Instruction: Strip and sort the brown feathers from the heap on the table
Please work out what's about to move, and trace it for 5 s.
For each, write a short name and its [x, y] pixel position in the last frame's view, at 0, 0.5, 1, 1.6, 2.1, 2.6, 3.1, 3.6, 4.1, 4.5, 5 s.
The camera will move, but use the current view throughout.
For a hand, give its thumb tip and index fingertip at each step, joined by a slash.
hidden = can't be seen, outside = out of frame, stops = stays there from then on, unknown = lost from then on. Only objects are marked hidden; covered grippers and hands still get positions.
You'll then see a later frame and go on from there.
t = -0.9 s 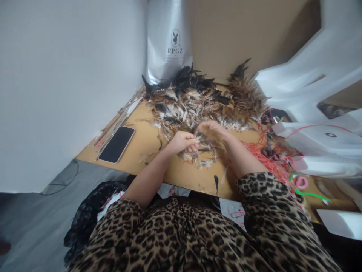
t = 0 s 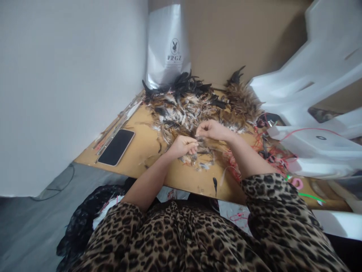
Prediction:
bunch of brown feathers: [201, 138] [194, 133] [196, 128] [194, 130] [202, 131] [199, 131] [198, 132] [198, 128] [195, 131] [193, 131] [189, 131]
left hand: [198, 144]/[197, 149] [192, 141]/[192, 145] [194, 137]/[193, 142] [191, 138]/[193, 141] [196, 142]/[197, 144] [197, 143]/[196, 144] [195, 145]/[193, 148] [195, 137]/[197, 138] [195, 139]/[194, 142] stops
right hand: [197, 135]/[199, 137] [194, 141]/[195, 144] [196, 136]/[197, 139] [193, 141]/[193, 144] [198, 137]/[199, 139] [197, 139]/[197, 140] [198, 137]/[201, 139] [197, 137]/[200, 139] [196, 139]/[198, 142] [194, 139]/[196, 142] [199, 139]/[198, 137]

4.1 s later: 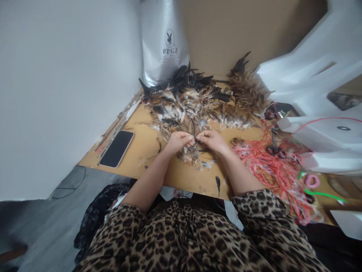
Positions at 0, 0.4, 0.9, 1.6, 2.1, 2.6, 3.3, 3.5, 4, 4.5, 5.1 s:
bunch of brown feathers: [193, 128] [192, 128] [188, 128] [187, 128] [186, 128] [186, 128] [184, 128] [184, 128] stops
right hand: [195, 137]/[197, 139] [193, 137]/[196, 140] [198, 136]/[197, 135] [197, 139]/[192, 137] [196, 138]/[195, 141] [196, 140]/[194, 142] [195, 142]/[193, 144] [195, 140]/[193, 139] [194, 140]/[191, 140] stops

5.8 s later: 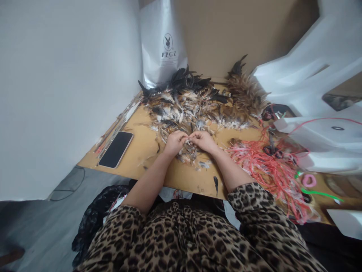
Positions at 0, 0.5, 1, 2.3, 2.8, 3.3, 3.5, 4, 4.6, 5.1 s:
right hand: [189, 140]/[189, 140] [191, 138]/[192, 138] [193, 137]/[194, 138] [193, 133]/[197, 136] [194, 135]/[198, 140] stops

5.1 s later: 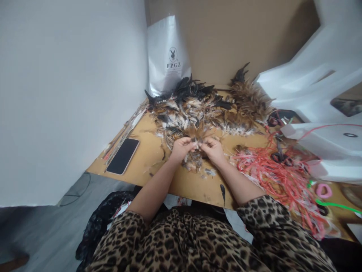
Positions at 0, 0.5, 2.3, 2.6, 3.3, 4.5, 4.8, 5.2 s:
bunch of brown feathers: [197, 134] [197, 133] hidden [252, 108] stops
small tuft of brown and white feathers: hidden hidden hidden hidden [182, 137] [192, 137] stops
left hand: [198, 144]/[195, 144] [199, 146]/[195, 143] [192, 142]/[192, 139] [190, 140]/[191, 139] [184, 135]/[184, 136] [189, 138]/[190, 138] stops

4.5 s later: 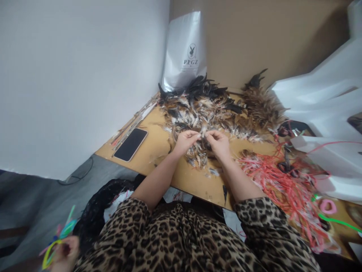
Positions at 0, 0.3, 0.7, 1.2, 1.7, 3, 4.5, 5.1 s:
small tuft of brown and white feathers: [203, 134] [201, 134] [200, 134] [203, 135] [204, 134] [205, 134] [189, 124] [199, 135]
left hand: [200, 135]/[199, 135] [200, 135]/[199, 134] [199, 135]/[198, 135] [201, 136]/[202, 138] [200, 135]/[201, 136] [207, 141]/[204, 140] [189, 127]/[189, 127] [195, 132]/[195, 131]
right hand: [206, 134]/[205, 136] [202, 137]/[200, 139] [203, 137]/[201, 136] [206, 133]/[206, 135] [207, 133]/[207, 135] [205, 135]/[208, 136] [193, 151]/[195, 152] [205, 135]/[208, 137]

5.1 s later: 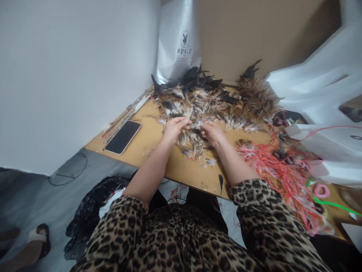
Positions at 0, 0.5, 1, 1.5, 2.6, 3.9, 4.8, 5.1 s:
small tuft of brown and white feathers: [193, 123] [193, 122] [195, 124] [197, 122] [194, 122] [195, 123] [166, 103] [168, 107]
left hand: [189, 120]/[189, 120] [193, 125]/[193, 125] [195, 127]/[193, 126] [195, 128]/[195, 126] [192, 127]/[194, 124] [197, 129]/[196, 129] [172, 108]/[171, 108] [173, 113]/[172, 113]
right hand: [199, 123]/[202, 126] [196, 124]/[200, 127] [195, 125]/[200, 127] [199, 124]/[203, 123] [197, 124]/[197, 126] [196, 125]/[198, 127] [176, 144]/[174, 141] [188, 137]/[188, 137]

